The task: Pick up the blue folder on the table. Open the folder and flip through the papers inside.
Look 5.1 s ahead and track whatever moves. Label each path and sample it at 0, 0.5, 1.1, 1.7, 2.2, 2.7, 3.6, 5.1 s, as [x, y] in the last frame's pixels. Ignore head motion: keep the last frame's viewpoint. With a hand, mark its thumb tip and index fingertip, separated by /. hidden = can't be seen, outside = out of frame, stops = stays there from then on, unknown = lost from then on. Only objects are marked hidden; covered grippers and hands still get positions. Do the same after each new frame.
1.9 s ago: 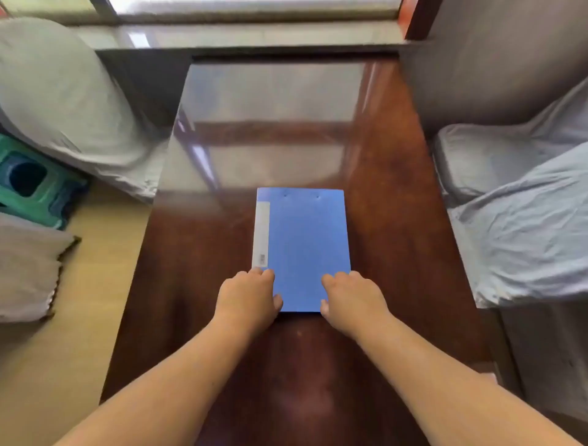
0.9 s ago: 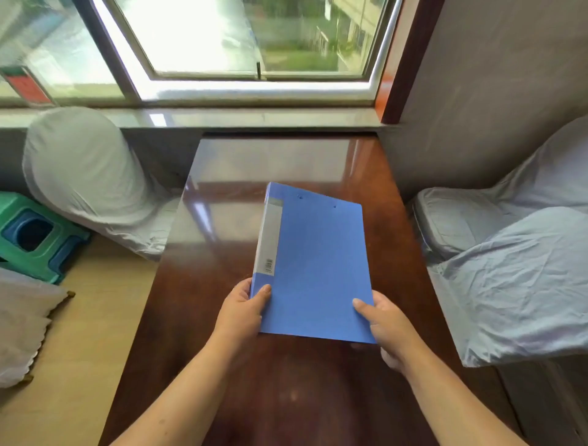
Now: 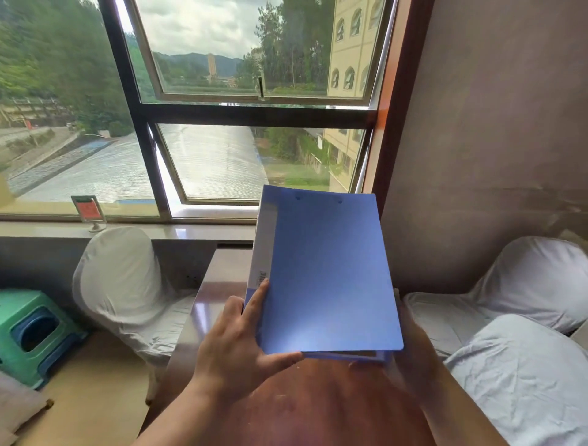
blue folder: [323, 271] [260, 245] [272, 249] [257, 243] [261, 243] [269, 243] [268, 241] [265, 239]
clipped drink menu pages: hidden [327, 249] [327, 252] [313, 243] [324, 243] [283, 243] [285, 239] [279, 238]
left hand: [301, 356]/[266, 276] [218, 288]/[243, 321] [195, 278]/[162, 255] [345, 322]/[332, 299] [273, 270]/[273, 283] [200, 286]/[188, 295] [350, 304]/[337, 304] [344, 311]/[330, 282]
right hand: [382, 294]/[353, 295] [377, 285]/[366, 272] [377, 288]/[366, 278] [366, 285]/[348, 275] [381, 278]/[364, 273] [380, 277]/[366, 269] [384, 271]/[362, 268] [377, 268]/[359, 263]

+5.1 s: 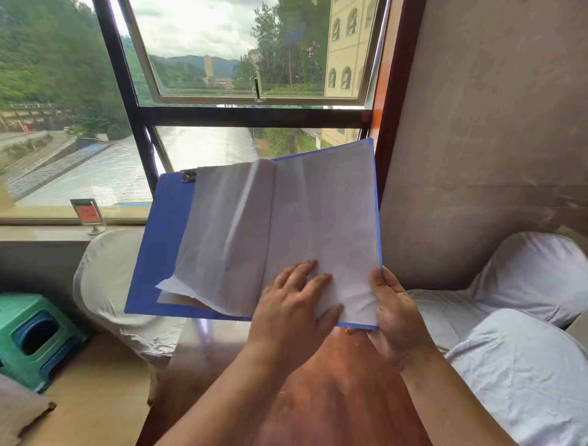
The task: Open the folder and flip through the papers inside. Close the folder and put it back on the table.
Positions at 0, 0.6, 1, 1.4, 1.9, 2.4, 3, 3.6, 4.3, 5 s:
blue folder: [260, 237] [266, 236] [279, 234] [273, 235] [265, 231] [308, 229] [304, 241] [308, 304] outside outside
clipped drink menu pages: [274, 235] [278, 234] [286, 232] [280, 233] [284, 229] [362, 235] hidden hidden hidden hidden
left hand: [338, 305]/[324, 278] [310, 276]/[307, 285] [224, 268]/[227, 280] [212, 286]/[215, 302] [215, 281]/[216, 286] [288, 320]/[258, 259] [261, 286]/[238, 262] [269, 348]/[250, 330] outside outside
right hand: [369, 263]/[353, 259] [380, 267]/[359, 264] [386, 266]/[367, 260] [383, 266]/[365, 259] [388, 263]/[369, 254] [364, 270]/[350, 264] [366, 263]/[348, 252] [357, 330]/[348, 322] outside outside

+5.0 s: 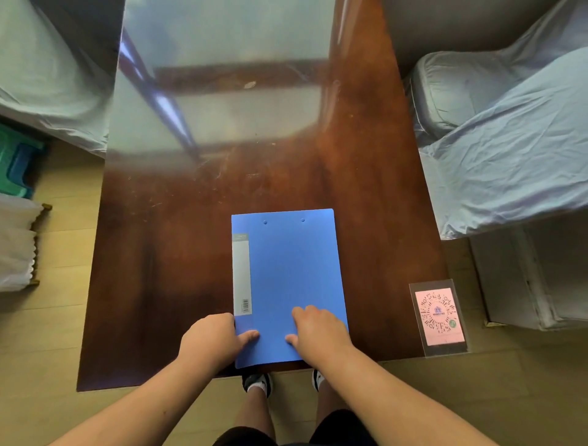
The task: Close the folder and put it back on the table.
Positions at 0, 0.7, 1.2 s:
blue folder: [288, 285] [353, 283] [356, 284]
left hand: [258, 330]/[234, 335] [328, 327]/[298, 327] [331, 327]/[301, 329]
right hand: [286, 330]/[299, 317] [355, 330]/[370, 325] [357, 330]/[370, 323]

